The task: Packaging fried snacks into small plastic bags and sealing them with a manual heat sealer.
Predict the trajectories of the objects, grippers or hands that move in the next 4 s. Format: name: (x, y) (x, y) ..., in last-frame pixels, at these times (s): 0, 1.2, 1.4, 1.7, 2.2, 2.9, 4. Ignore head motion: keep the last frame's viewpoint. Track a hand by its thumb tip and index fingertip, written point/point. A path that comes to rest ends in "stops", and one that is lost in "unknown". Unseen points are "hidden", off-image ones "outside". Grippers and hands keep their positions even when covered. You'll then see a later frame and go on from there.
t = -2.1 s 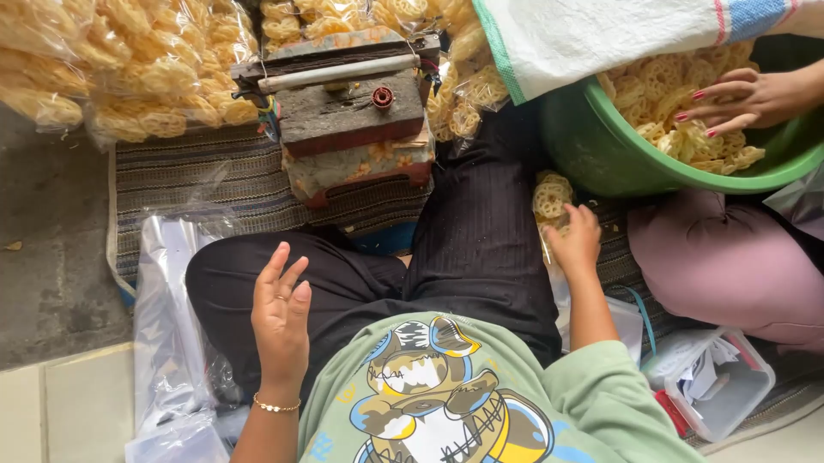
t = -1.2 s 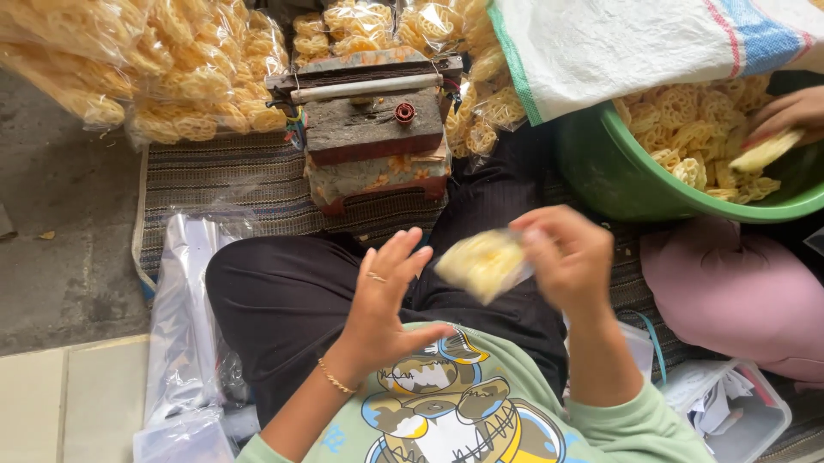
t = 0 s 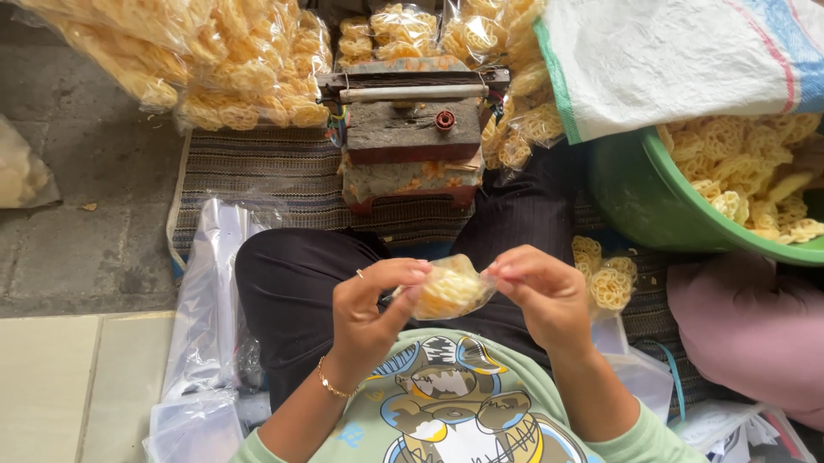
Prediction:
small clear bag of fried crackers: (449, 288) (437, 223) (423, 181) (421, 164) (420, 162) (426, 231) (421, 292)
left hand: (428, 286)/(426, 280) (398, 195)/(399, 204) (387, 133)/(392, 139) (381, 106)/(383, 110) (380, 104)/(380, 109) (414, 198)/(419, 198) (379, 283)/(388, 215)
right hand: (498, 282)/(500, 278) (475, 186)/(474, 184) (465, 125)/(462, 120) (459, 102)/(459, 108) (459, 102)/(459, 107) (431, 193)/(427, 189) (431, 334)/(429, 266)

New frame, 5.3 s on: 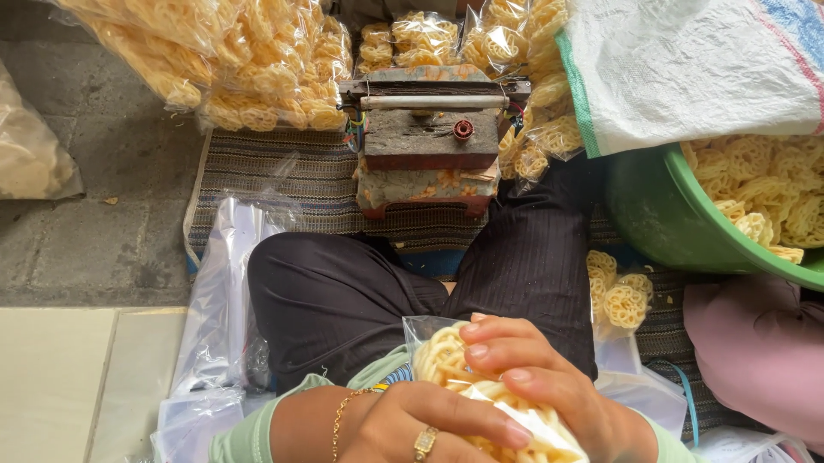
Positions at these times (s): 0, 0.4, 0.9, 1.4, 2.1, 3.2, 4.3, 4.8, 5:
small clear bag of fried crackers: (483, 392) (477, 396) (473, 400) (471, 397) (466, 389) (428, 197) (430, 186) (433, 186) (433, 192)
left hand: outside outside outside outside (453, 454)/(467, 448) (401, 137)/(403, 140) (405, 127)/(406, 128) (406, 129)/(407, 130) (407, 135)/(409, 137)
right hand: (504, 429)/(513, 385) (500, 429)/(497, 388) (496, 436)/(494, 396) (493, 436)/(494, 395) (481, 423)/(485, 377) (465, 133)/(460, 134) (462, 121)/(460, 123) stops

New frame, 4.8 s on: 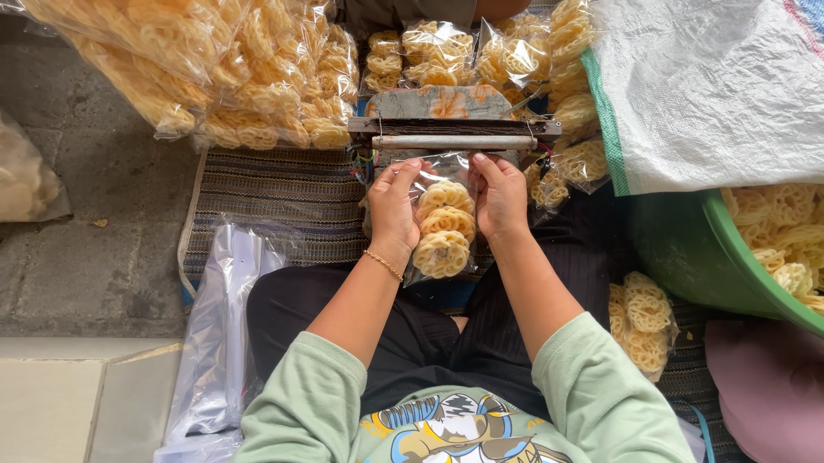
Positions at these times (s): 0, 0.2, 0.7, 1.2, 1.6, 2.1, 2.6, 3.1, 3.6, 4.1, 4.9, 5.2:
small clear bag of fried crackers: (443, 225) (444, 234) (461, 306) outside (523, 392) hidden hidden hidden hidden hidden hidden hidden
small clear bag of fried crackers: (646, 324) (646, 324) (646, 324) (646, 324) (646, 324) (646, 324) (652, 318) (510, 372) (477, 380) (485, 393) (468, 334) (471, 290)
left hand: (415, 163)/(416, 163) (416, 171)/(418, 173) (472, 277)/(462, 254) outside outside (329, 308)/(332, 307) (330, 304)/(324, 295) (499, 412)/(487, 319) (498, 420)/(480, 332) (473, 398)/(470, 389) (429, 336)/(437, 321) (431, 267)/(434, 271)
right hand: (478, 155)/(477, 157) (480, 163)/(477, 163) (513, 263)/(486, 227) outside/(473, 419) (562, 419)/(525, 339) (703, 307)/(700, 293) (666, 330)/(671, 329) (569, 373)/(570, 376) (533, 362)/(528, 363) (543, 394)/(534, 389) (524, 349)/(524, 347) (526, 268)/(523, 273)

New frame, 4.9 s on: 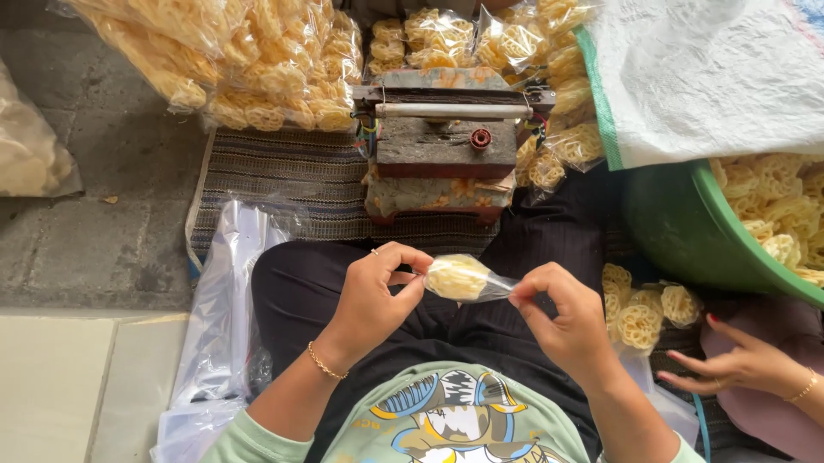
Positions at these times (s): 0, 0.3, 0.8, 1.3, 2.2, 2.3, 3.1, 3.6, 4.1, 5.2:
small clear bag of fried crackers: (460, 279) (462, 229) (449, 172) (449, 173) (443, 297) (450, 325) (443, 352) (453, 364) outside (500, 416)
left hand: (424, 281)/(432, 266) (427, 218)/(429, 222) (419, 130)/(418, 132) (416, 132)/(416, 134) (433, 265)/(435, 268) (443, 279)/(443, 282) (416, 304)/(418, 302) (397, 330)/(408, 283) outside/(479, 458) (493, 414)/(479, 383)
right hand: (512, 295)/(511, 291) (514, 222)/(511, 226) (501, 129)/(502, 133) (501, 131)/(502, 133) (474, 262)/(468, 249) (463, 279)/(457, 268) (519, 309)/(518, 311) (466, 380)/(454, 321) (480, 432)/(461, 357) (504, 374)/(482, 339)

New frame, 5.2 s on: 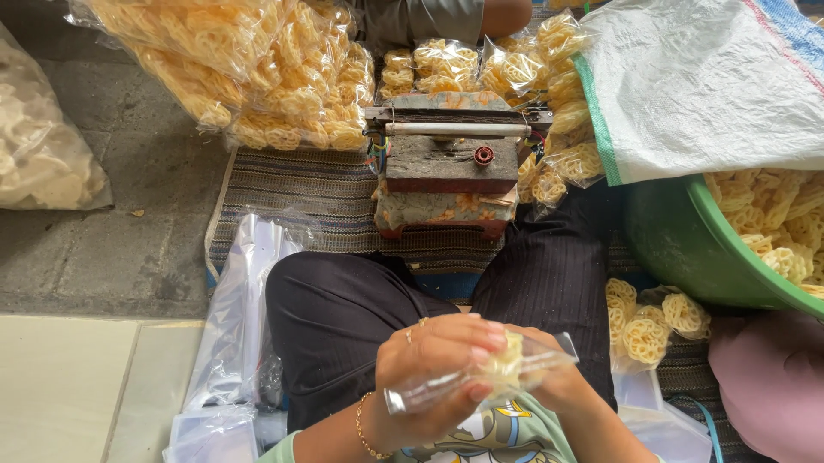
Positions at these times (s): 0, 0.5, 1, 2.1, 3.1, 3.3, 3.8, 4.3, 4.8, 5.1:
small clear bag of fried crackers: (496, 367) (531, 253) (563, 63) stops
small clear bag of fried crackers: (645, 337) hidden hidden (647, 336) (461, 323) (466, 327) (462, 322) (466, 327) (473, 301) (470, 324)
left hand: (496, 392)/(482, 363) (357, 321)/(353, 276) (378, 302)/(371, 268) (400, 300)/(395, 269) (479, 325)/(470, 295) (475, 308)/(476, 299) (449, 291)/(468, 283) (451, 304)/(451, 297) (436, 283)/(439, 293) (428, 282)/(437, 280)
right hand: (510, 371)/(488, 338) (589, 254)/(559, 250) (642, 237)/(637, 223) (676, 338)/(672, 330) (494, 317)/(486, 297) (486, 307)/(482, 305) (515, 287)/(509, 288) (523, 309)/(518, 300) (530, 297)/(530, 308) (540, 292)/(536, 292)

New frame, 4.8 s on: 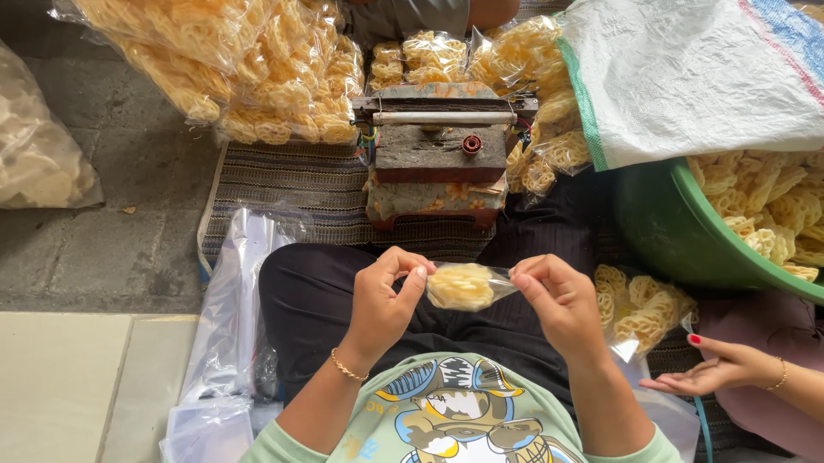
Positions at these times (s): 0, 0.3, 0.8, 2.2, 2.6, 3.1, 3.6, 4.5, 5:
small clear bag of fried crackers: (461, 287) (459, 310) (458, 285) (447, 181) (448, 183) (461, 265) (466, 308) (485, 316) (530, 363)
left hand: (424, 269)/(427, 278) (416, 269)/(424, 266) (423, 258)/(433, 256) (412, 130)/(414, 132) (412, 130)/(415, 132) (439, 231)/(443, 228) (436, 272)/(440, 270) (489, 342)/(488, 277) (520, 372)/(519, 339)
right hand: (518, 282)/(517, 293) (528, 277)/(523, 277) (505, 278)/(500, 278) (490, 129)/(491, 133) (494, 132)/(494, 135) (484, 227)/(482, 224) (527, 278)/(524, 276) (476, 366)/(472, 293) outside/(474, 422)

